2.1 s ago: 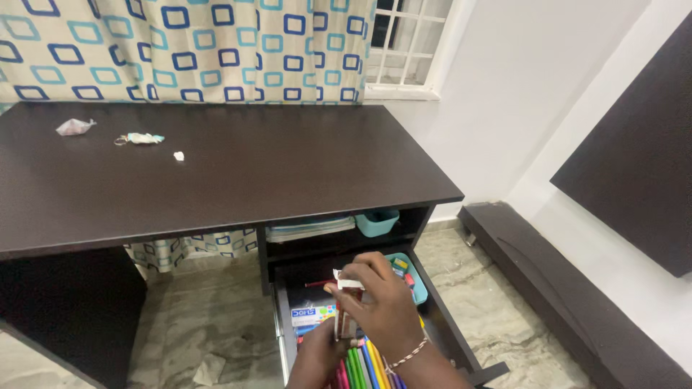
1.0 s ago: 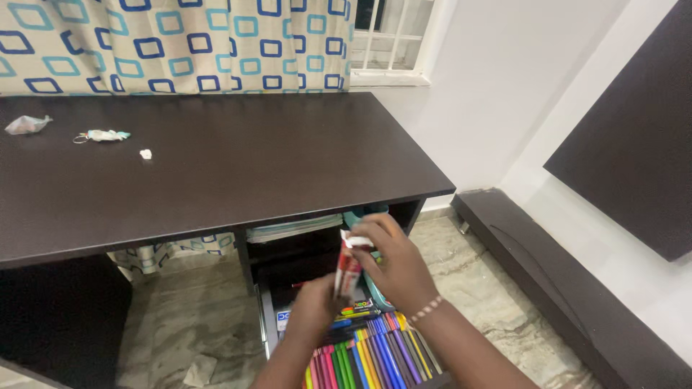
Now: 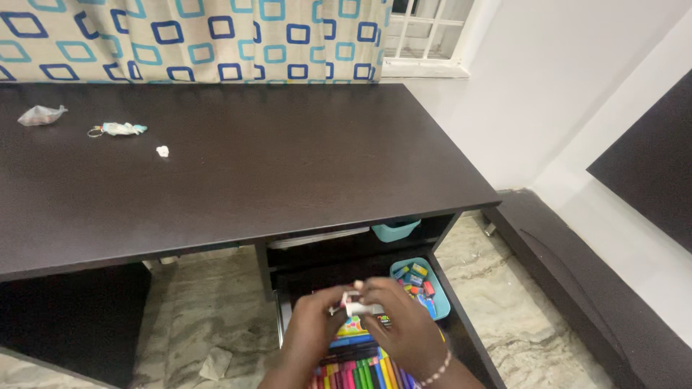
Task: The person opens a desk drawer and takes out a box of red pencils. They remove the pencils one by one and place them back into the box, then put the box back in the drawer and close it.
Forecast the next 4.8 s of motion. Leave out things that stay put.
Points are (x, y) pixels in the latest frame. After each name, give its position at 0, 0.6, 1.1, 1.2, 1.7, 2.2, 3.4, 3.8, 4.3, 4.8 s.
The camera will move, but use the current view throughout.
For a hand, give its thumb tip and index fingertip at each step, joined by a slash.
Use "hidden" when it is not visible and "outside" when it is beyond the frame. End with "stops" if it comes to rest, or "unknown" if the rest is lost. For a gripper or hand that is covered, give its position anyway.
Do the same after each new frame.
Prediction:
red and white Nataraj pencil box: (354, 309) (355, 323) (354, 323) (354, 322) (335, 282) (333, 275) (354, 317) (354, 330) (344, 292) (314, 272)
left hand: (351, 314)/(356, 288) (346, 322)/(353, 301) (347, 321)/(354, 300) (347, 321)/(354, 296) (342, 289)/(342, 279) (341, 276)/(341, 269) (343, 319)/(349, 295) (339, 326)/(349, 304) (340, 303)/(341, 284) (313, 285)/(302, 279)
right hand: (362, 318)/(364, 297) (364, 342)/(384, 313) (359, 346)/(366, 336) (359, 346)/(364, 341) (337, 278)/(335, 263) (336, 264)/(339, 249) (365, 334)/(377, 323) (371, 343)/(383, 325) (367, 324)/(387, 285) (374, 284)/(367, 275)

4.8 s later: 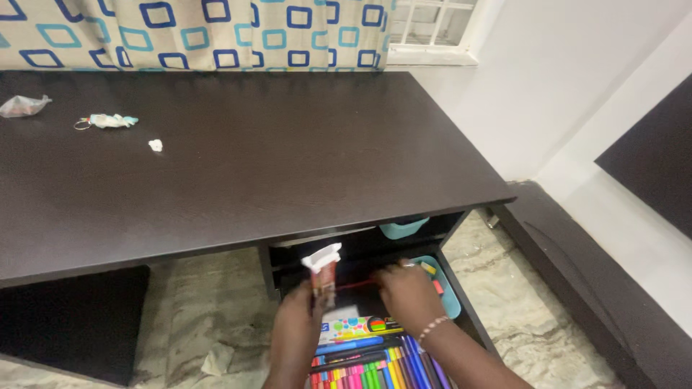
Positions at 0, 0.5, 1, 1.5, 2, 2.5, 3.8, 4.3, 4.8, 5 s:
red and white Nataraj pencil box: (323, 279) (311, 280) (311, 281) (309, 280) (312, 282) (313, 279) (314, 278) stops
colourful DOMS pencil box: (355, 326) (349, 322) (348, 317) (342, 314) (353, 301) (346, 306) stops
silver striped pencil: hidden hidden (336, 333) (336, 333) (336, 333) (332, 322) (341, 334) (332, 350) (352, 343) (352, 343)
right hand: (386, 291)/(378, 282) (350, 351)/(345, 319) (352, 335)/(344, 312) (357, 320)/(340, 305) (357, 319)/(330, 314) (365, 330)/(348, 323) (354, 337)/(352, 327) (351, 344)/(342, 339) (361, 335)/(356, 327) (379, 322)/(361, 319)

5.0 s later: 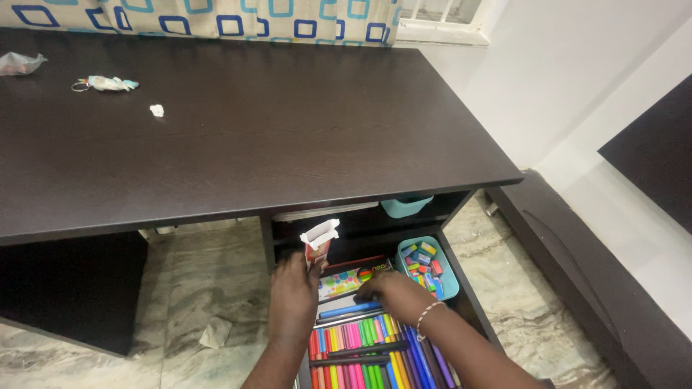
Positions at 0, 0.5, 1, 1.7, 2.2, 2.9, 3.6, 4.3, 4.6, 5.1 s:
red and white Nataraj pencil box: (318, 251) (320, 251) (328, 245) (330, 246) (357, 269) (467, 278) (481, 287) (468, 294) stops
red pencil: (355, 260) (355, 260) (354, 266) (352, 273) (412, 291) (496, 280) (511, 294) (494, 304) stops
pair of black pens: (359, 354) (359, 354) (359, 354) (359, 354) (359, 354) (375, 359) (379, 341) (368, 294) (374, 300) (376, 308)
left hand: (322, 263)/(308, 262) (322, 264)/(308, 265) (323, 267)/(308, 259) (326, 267)/(317, 261) (365, 293)/(355, 284) (354, 368)/(362, 349) (354, 341)/(358, 333) (337, 286)/(341, 282) (343, 298)/(348, 292) (355, 312)/(350, 304)
right hand: (377, 300)/(360, 296) (376, 300)/(364, 299) (363, 282)/(366, 277) (361, 286)/(371, 262) (401, 301)/(401, 280) (473, 292)/(467, 285) (486, 301)/(479, 294) (473, 308)/(466, 300) stops

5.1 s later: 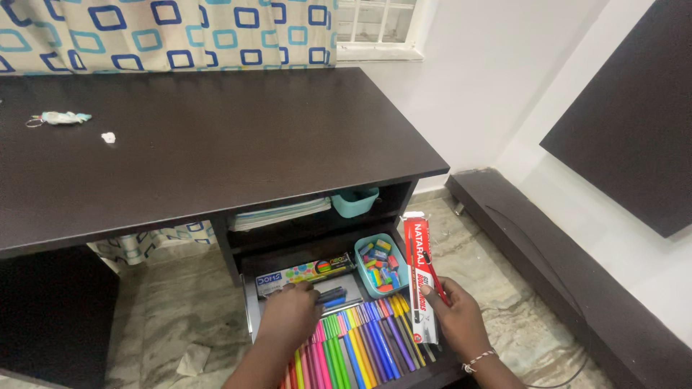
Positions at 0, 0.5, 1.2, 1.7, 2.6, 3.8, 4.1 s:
red and white Nataraj pencil box: (421, 279) (420, 278) (421, 278) (415, 282) (308, 290) (280, 276) (279, 279)
red pencil: (437, 281) (436, 280) (437, 281) (431, 290) (343, 277) (305, 319) (305, 318)
pair of black pens: (324, 295) (324, 292) (294, 296) stops
left hand: (318, 309)/(314, 302) (311, 308)/(312, 299) (302, 326)/(307, 316) (297, 325)/(303, 312) (311, 304)/(304, 302) (274, 299)/(273, 290) (273, 301)/(272, 291)
right hand: (423, 289)/(421, 285) (423, 288)/(421, 284) (423, 289)/(421, 283) (420, 295)/(420, 287) (343, 299)/(334, 296) (335, 321)/(318, 315) (331, 316)/(319, 307)

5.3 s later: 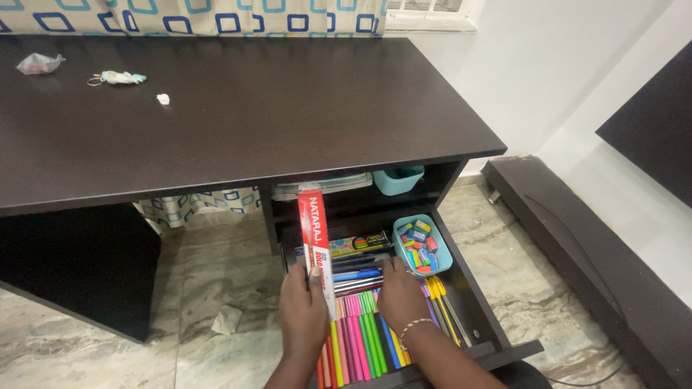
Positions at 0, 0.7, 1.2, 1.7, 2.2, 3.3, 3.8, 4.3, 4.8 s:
red and white Nataraj pencil box: (318, 254) (346, 250) (383, 279) (384, 281) (361, 314) (359, 311) (362, 305) stops
left hand: (313, 270)/(311, 261) (332, 275)/(332, 262) (365, 304)/(363, 292) (366, 299)/(361, 294) (371, 267)/(363, 241) (381, 261)/(374, 256) (381, 262)/(372, 257) (385, 260)/(374, 259) (379, 258)/(372, 257)
right hand: (388, 285)/(383, 265) (381, 275)/(377, 258) (408, 251)/(412, 236) (418, 247)/(404, 243) (394, 257)/(391, 253) (389, 261)/(385, 256) (391, 260)/(385, 259) (389, 264)/(387, 260) (387, 266)/(385, 264)

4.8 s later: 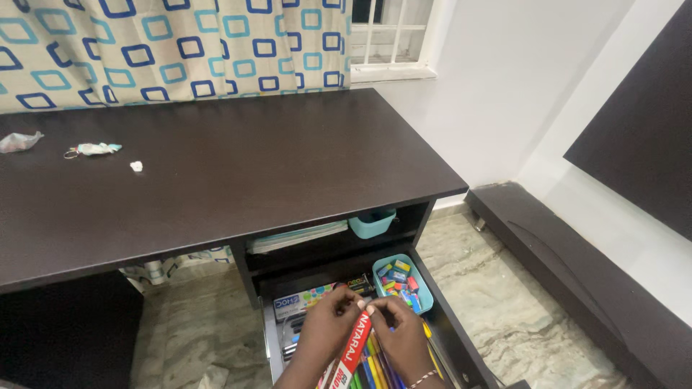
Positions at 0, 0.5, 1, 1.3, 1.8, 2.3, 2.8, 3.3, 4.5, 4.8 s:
red and white Nataraj pencil box: (350, 354) (352, 330) (341, 295) (338, 292) (333, 290) stops
left hand: (362, 303)/(356, 302) (340, 337)/(329, 322) (322, 313)/(321, 291) (318, 311)/(314, 287) (307, 314)/(310, 287) (305, 316)/(307, 289) (303, 316)/(301, 294) (302, 315)/(300, 302) (335, 364)/(332, 348) (321, 358)/(324, 350)
right hand: (370, 310)/(369, 308) (388, 295)/(386, 290) (386, 298)/(390, 286) (375, 295)/(383, 280) (373, 294)/(384, 283) (381, 302)/(380, 283) (378, 306)/(369, 279) (362, 315)/(351, 298) (447, 339)/(442, 334) (442, 352)/(440, 345)

